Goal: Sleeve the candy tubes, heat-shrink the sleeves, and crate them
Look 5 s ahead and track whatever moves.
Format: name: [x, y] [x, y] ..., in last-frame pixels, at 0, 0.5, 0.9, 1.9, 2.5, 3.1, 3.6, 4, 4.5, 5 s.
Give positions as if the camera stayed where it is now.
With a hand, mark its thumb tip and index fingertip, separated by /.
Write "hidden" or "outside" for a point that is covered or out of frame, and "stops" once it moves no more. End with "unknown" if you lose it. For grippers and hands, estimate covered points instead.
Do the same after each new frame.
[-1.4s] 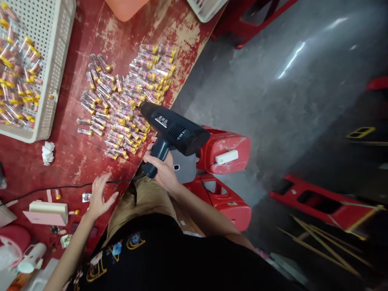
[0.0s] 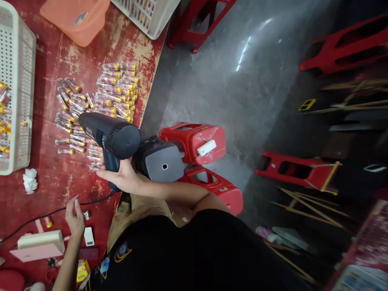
black heat gun: [110, 139] [106, 149] [101, 151] [78, 163] [53, 134] [49, 128] [41, 119] [40, 113] [38, 106] [64, 129]
left hand: [76, 202]/[79, 196] [63, 178]/[56, 175] [66, 179]/[55, 179] [71, 180]/[62, 179] [72, 180]/[62, 179] [66, 179]/[58, 178] [57, 173]/[51, 171] [53, 174]/[45, 169] stops
right hand: [93, 173]/[102, 167] [92, 183]/[100, 175] [92, 182]/[101, 174] [77, 193]/[90, 183] [60, 164]/[69, 148] [57, 154]/[62, 140] [52, 147]/[62, 137] unknown

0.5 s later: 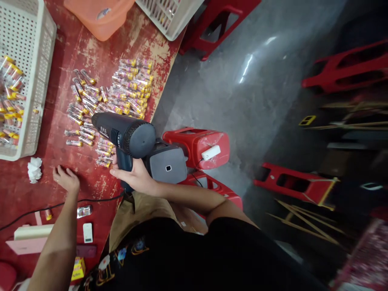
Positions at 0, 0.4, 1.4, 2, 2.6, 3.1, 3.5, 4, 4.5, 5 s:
black heat gun: [123, 137] [117, 140] [90, 152] [69, 118] [66, 111] [58, 101] [58, 95] [58, 87] [82, 113] [90, 129]
left hand: [67, 169]/[59, 166] [70, 170]/[58, 170] [74, 172]/[65, 171] [75, 172]/[65, 170] [69, 171]/[61, 169] [61, 164]/[54, 161] [56, 164]/[49, 159] stops
right hand: [107, 170]/[114, 164] [105, 171]/[113, 164] [86, 182]/[99, 173] [72, 151]/[82, 135] [70, 140]/[76, 126] [65, 132]/[75, 123] unknown

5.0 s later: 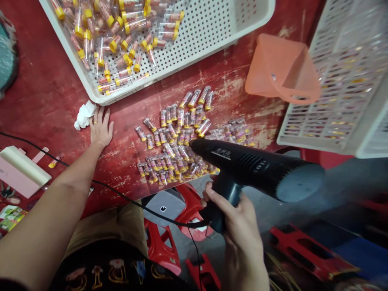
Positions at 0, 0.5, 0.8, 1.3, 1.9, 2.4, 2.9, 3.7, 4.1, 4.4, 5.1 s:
black heat gun: [242, 170] [258, 156] [253, 148] [268, 147] [214, 165] [187, 166] [181, 162] [194, 170] [196, 175] [217, 169] [218, 143]
left hand: [114, 122]/[109, 109] [114, 122]/[110, 109] [114, 122]/[109, 109] [117, 118]/[112, 99] [113, 123]/[109, 109] [113, 123]/[110, 110] [112, 122]/[108, 111] [112, 122]/[109, 111] stops
right hand: [205, 187]/[211, 186] [213, 170]/[223, 169] [216, 164]/[224, 164] [220, 165]/[223, 163] [185, 190]/[189, 187] [162, 193]/[171, 191] [159, 189]/[168, 188] [169, 193]/[177, 191] [172, 200]/[180, 197] [185, 192]/[195, 189] [184, 167]/[195, 163]

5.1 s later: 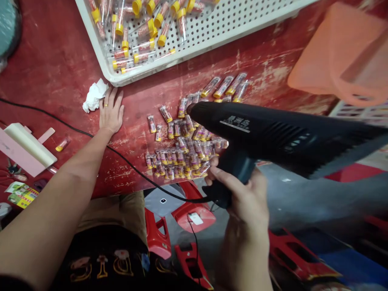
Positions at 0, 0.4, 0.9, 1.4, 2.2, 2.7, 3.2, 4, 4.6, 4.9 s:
black heat gun: [258, 141] [250, 133] [300, 106] [325, 115] [303, 129] [308, 202] [323, 183] [321, 171] [266, 168] [272, 162]
left hand: [125, 106]/[123, 91] [125, 106]/[124, 91] [124, 106]/[123, 90] [124, 106]/[123, 91] [125, 107]/[123, 92] [126, 108]/[127, 94] [188, 129]/[205, 124] [185, 119]/[200, 110] [151, 146]/[151, 112] [160, 136]/[159, 106]
right hand: [207, 165]/[219, 161] [202, 159]/[215, 155] [239, 133]/[253, 129] [249, 135]/[266, 132] [237, 149]/[250, 147] [238, 210]/[248, 197] [262, 201]/[265, 185] [269, 192]/[264, 188] [232, 198]/[228, 192] [228, 184]/[229, 178]

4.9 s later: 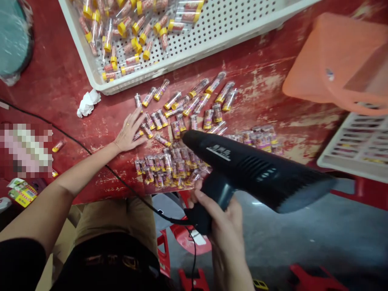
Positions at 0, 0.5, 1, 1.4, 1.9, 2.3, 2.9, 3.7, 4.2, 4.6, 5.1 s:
black heat gun: [236, 170] [192, 178] [173, 176] [193, 180] [204, 187] [211, 238] [219, 252] [209, 237] [245, 212] [236, 179] [201, 168]
yellow-capped candy tube: [162, 141] [162, 141] [162, 141] [162, 141] [162, 141] [162, 141] [163, 154] hidden hidden hidden hidden
yellow-capped candy tube: [137, 131] [137, 131] [137, 131] [137, 131] [129, 125] [129, 130] [129, 130] [129, 130] [129, 130] [129, 130] [131, 115]
left hand: [145, 142]/[144, 114] [127, 141]/[129, 121] [121, 142]/[124, 124] [133, 152]/[130, 127] [136, 148]/[130, 121] [155, 144]/[159, 131] [163, 164]/[171, 153] [143, 145]/[150, 131] [169, 136]/[176, 131] [155, 118]/[159, 106] [126, 113]/[128, 97]
right hand: [193, 190]/[200, 185] [159, 199]/[166, 198] [144, 195]/[153, 193] [157, 196]/[167, 193] [161, 201]/[171, 196] [164, 235]/[180, 224] [171, 253]/[184, 235] [170, 246]/[179, 225] [197, 220]/[204, 211] [197, 192]/[201, 181] [173, 182]/[176, 180]

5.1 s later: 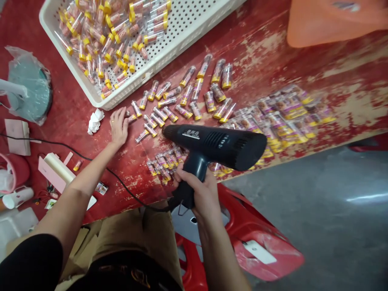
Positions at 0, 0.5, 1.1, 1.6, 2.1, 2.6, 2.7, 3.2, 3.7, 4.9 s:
black heat gun: [205, 148] [238, 132] [361, 226] [296, 130] [289, 126] outside [256, 288] [218, 253] [222, 257] [187, 245]
left hand: [127, 120]/[126, 107] [136, 112]/[138, 97] [133, 126]/[136, 112] [126, 134]/[129, 120] [120, 124]/[115, 114] [121, 122]/[115, 110] [121, 121]/[115, 110] [121, 119]/[114, 108] [121, 119]/[114, 109] [149, 151]/[156, 137]
right hand: [177, 168]/[184, 167] [191, 156]/[203, 145] [243, 204]/[267, 195] [223, 155]/[239, 148] [219, 149]/[238, 151] [207, 265]/[230, 249] [195, 266]/[213, 254] [181, 254]/[190, 242] [184, 258]/[194, 242] [163, 253]/[168, 239]

